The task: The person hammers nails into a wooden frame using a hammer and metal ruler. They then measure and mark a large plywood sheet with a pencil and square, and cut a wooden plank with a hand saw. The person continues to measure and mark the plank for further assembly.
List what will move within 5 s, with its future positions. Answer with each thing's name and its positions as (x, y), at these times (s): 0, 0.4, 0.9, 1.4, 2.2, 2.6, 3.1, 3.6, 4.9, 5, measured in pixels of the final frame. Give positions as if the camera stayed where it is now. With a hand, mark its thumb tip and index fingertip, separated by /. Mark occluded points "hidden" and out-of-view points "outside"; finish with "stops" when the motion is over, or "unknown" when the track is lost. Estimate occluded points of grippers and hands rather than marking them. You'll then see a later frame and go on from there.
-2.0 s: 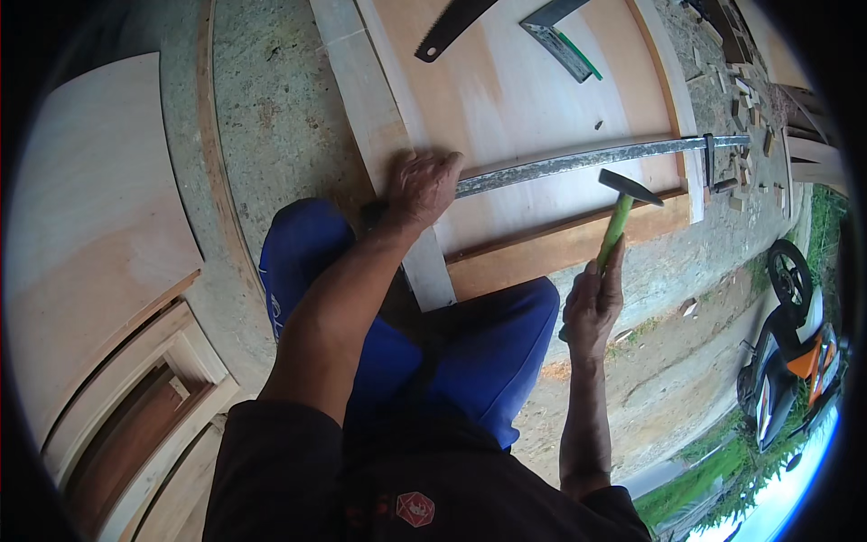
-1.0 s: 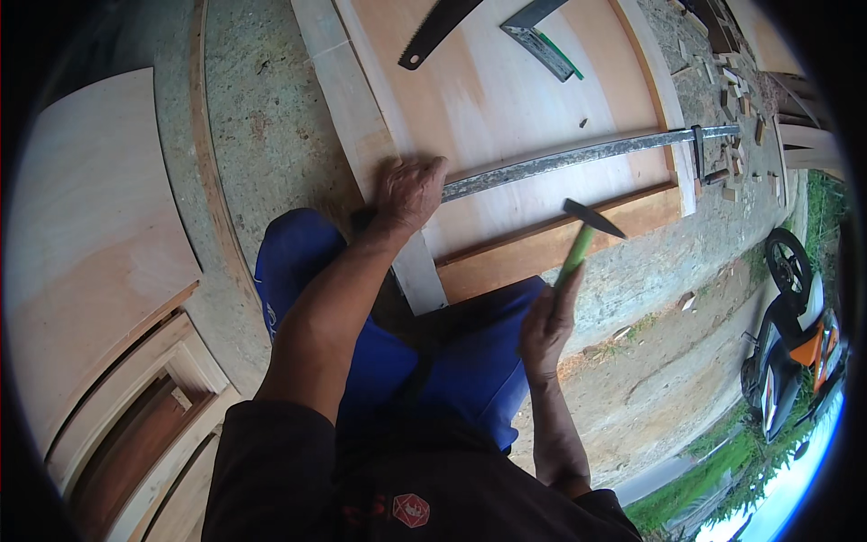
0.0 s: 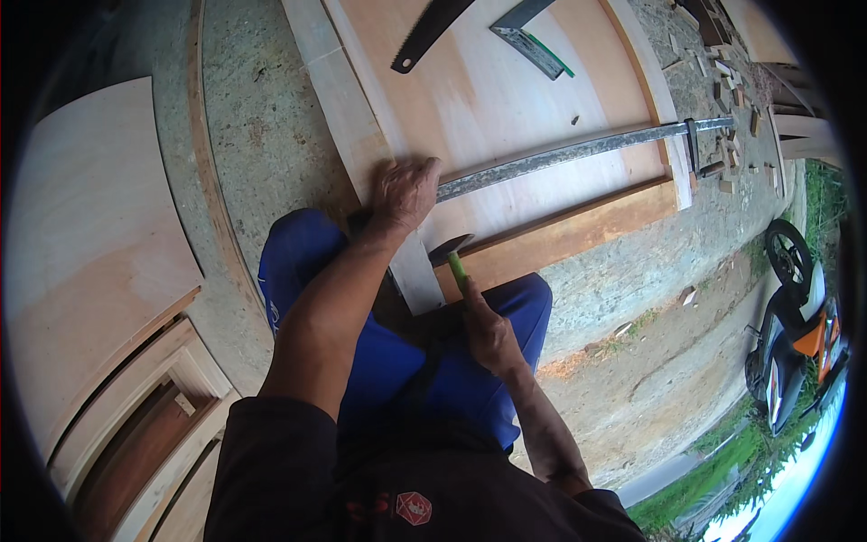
green-handled hammer: (462, 275) (503, 247) (523, 249) (515, 301) (508, 321) (556, 332) (562, 311) (570, 307) (679, 174) (678, 172)
left hand: (434, 169)/(433, 169) (425, 172)/(427, 169) (419, 157)/(423, 152) (481, 286)/(497, 268) (467, 295)/(466, 291) (468, 254)/(475, 239) (486, 225)/(489, 219) (502, 231)/(500, 224) (471, 227)/(467, 224) (473, 226)/(470, 222)
right hand: (481, 295)/(493, 258) (505, 297)/(522, 258) (502, 286)/(516, 249) (465, 306)/(472, 301) (462, 313)/(475, 304) (523, 328)/(542, 312) (548, 312)/(542, 312) (564, 313)/(561, 311) (646, 172)/(659, 182) (645, 171)/(661, 181)

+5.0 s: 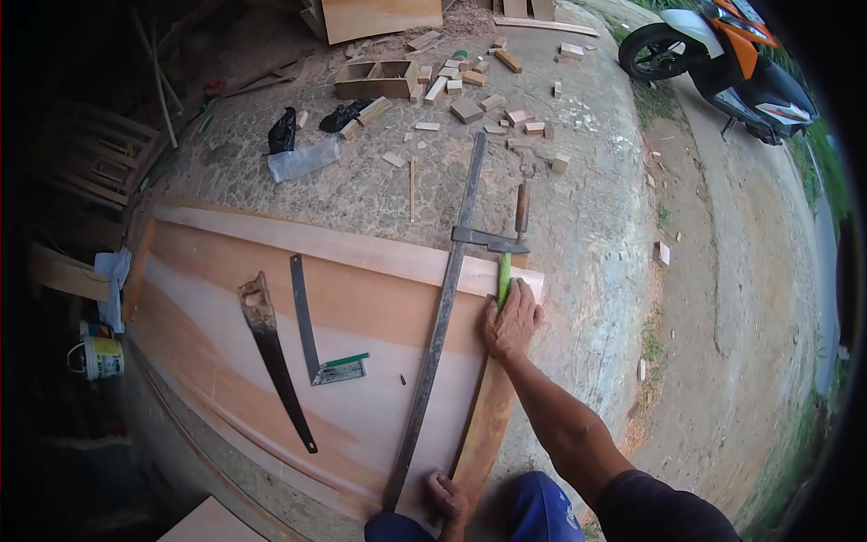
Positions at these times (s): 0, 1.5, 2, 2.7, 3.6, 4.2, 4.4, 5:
green-handled hammer: (504, 279) (513, 299) (505, 328) stops
wooden two-compartment nail box: (377, 80) (377, 80) (378, 78) (383, 99) (401, 122) (394, 120) stops
left hand: (441, 475)/(440, 471) (383, 238)/(380, 237) (388, 242)/(384, 241) (390, 244)/(384, 244) (386, 240)/(383, 239) (376, 236)/(373, 235) (376, 233)/(374, 232) (383, 155)/(380, 161)
right hand: (496, 303)/(517, 282) (517, 305)/(525, 278) (425, 99)/(420, 84) (416, 127)/(416, 122) (428, 123)/(430, 126) (485, 277)/(487, 271) (493, 291)/(493, 280) (477, 288)/(481, 280)

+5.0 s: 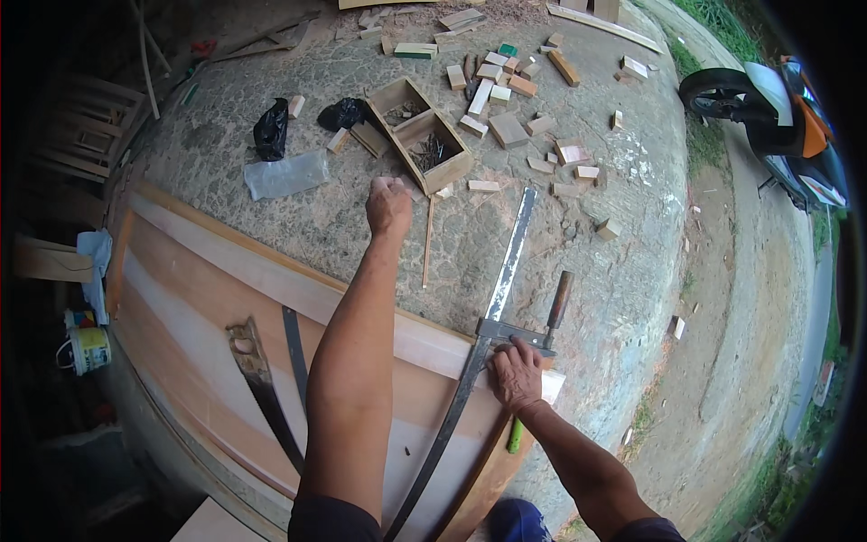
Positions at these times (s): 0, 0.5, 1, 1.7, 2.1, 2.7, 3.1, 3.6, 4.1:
green-handled hammer: (516, 428) (516, 428) (524, 397) outside outside outside outside outside outside
small metal nail: hidden hidden hidden outside outside (435, 533) stops
left hand: (407, 184)/(402, 188) (476, 477)/(469, 458) outside/(399, 529) outside outside (442, 536)/(440, 531) stops
right hand: (498, 366)/(503, 358) (493, 357)/(500, 351) (508, 389)/(514, 383) outside outside outside outside outside outside

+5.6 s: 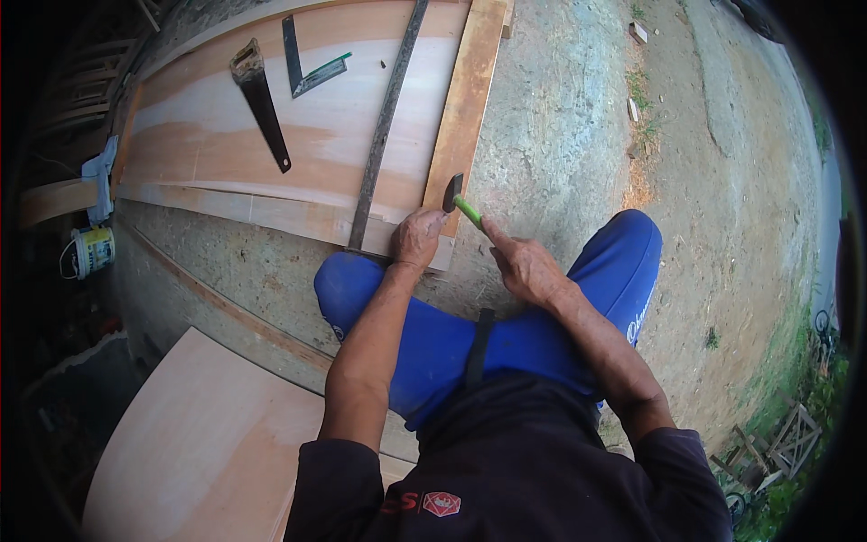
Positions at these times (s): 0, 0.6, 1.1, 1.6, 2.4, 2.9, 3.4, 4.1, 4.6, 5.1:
green-handled hammer: (473, 215) (478, 208) (481, 211) (503, 174) (496, 204) (479, 222) (526, 151) (526, 137) (469, 227) (574, 143)
left hand: (444, 218)/(441, 217) (447, 217)/(438, 220) (448, 217)/(439, 215) (447, 220)/(436, 218) (437, 208)/(430, 201) (430, 194)/(416, 177) stops
right hand: (499, 256)/(490, 215) (500, 243)/(492, 208) (505, 236)/(494, 203) (507, 226)/(500, 193) (509, 241)/(505, 205) (511, 244)/(507, 207) (531, 206)/(535, 169) (513, 223)/(516, 173) (500, 231)/(491, 189) (517, 226)/(525, 178)

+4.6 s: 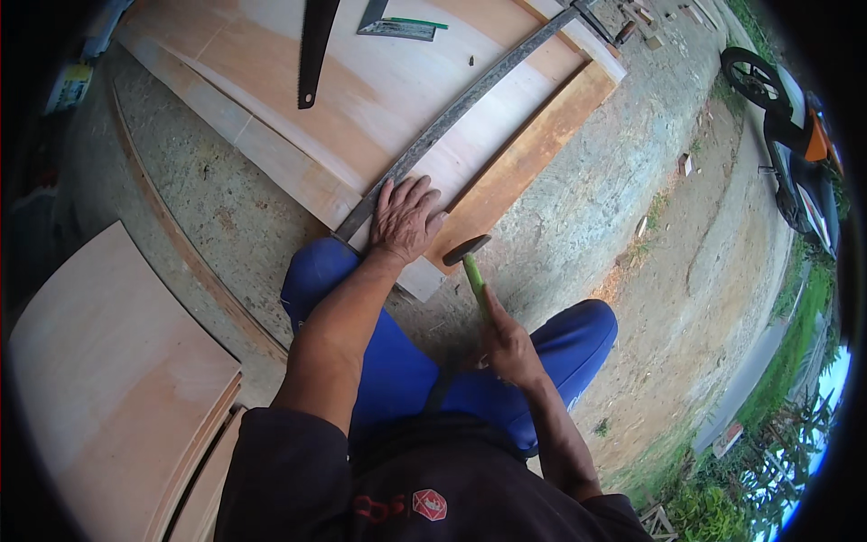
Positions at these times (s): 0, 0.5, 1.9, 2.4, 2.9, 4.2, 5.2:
green-handled hammer: (477, 282) (610, 265) (495, 264) (547, 255) (456, 297) (555, 253) (644, 54)
right hand: (502, 299)/(518, 262) (520, 303)/(550, 265) (496, 316)/(521, 272) (510, 317)/(543, 278) (467, 343)/(476, 302) (561, 257)/(557, 259) (677, 59)/(673, 56)

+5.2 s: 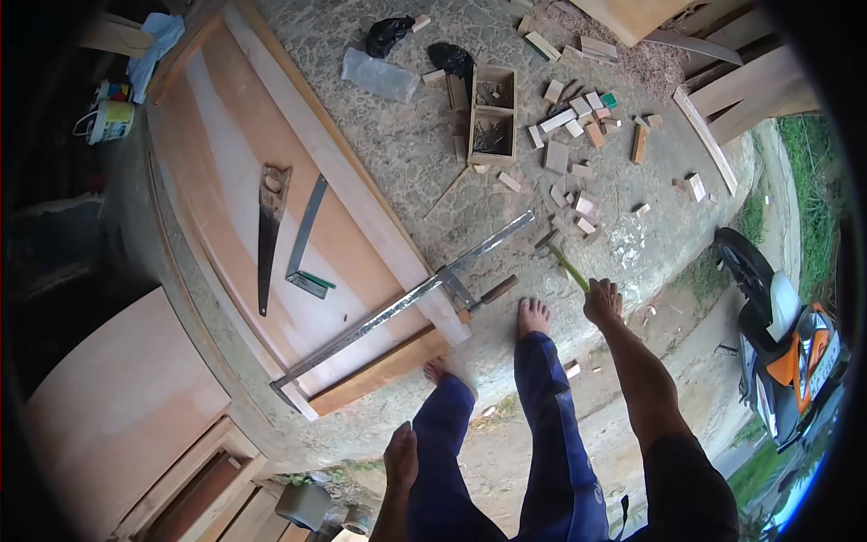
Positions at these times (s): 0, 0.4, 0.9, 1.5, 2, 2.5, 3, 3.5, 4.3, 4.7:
green-handled hammer: (572, 270) (564, 241) stops
long metal bar clamp: (404, 302) (410, 305) (399, 293) (384, 287) (389, 287) (398, 280) (398, 274) (400, 271) (377, 217) (506, 110)
left hand: (410, 431)/(408, 424) (416, 335)/(391, 320) (413, 308)/(384, 300) (407, 307)/(390, 292) (377, 321)/(352, 335) (353, 324)/(360, 314) (354, 315)/(359, 310) (349, 321)/(354, 311) (342, 299)/(341, 281) (522, 177)/(501, 149)
right hand: (588, 297)/(590, 289) (525, 301)/(517, 291) (505, 288)/(494, 284) (506, 281)/(493, 273) (505, 288)/(497, 284) (500, 293)/(492, 285) (501, 300)/(489, 291) (492, 299)/(482, 290) (528, 251)/(540, 230) (581, 248)/(587, 254)

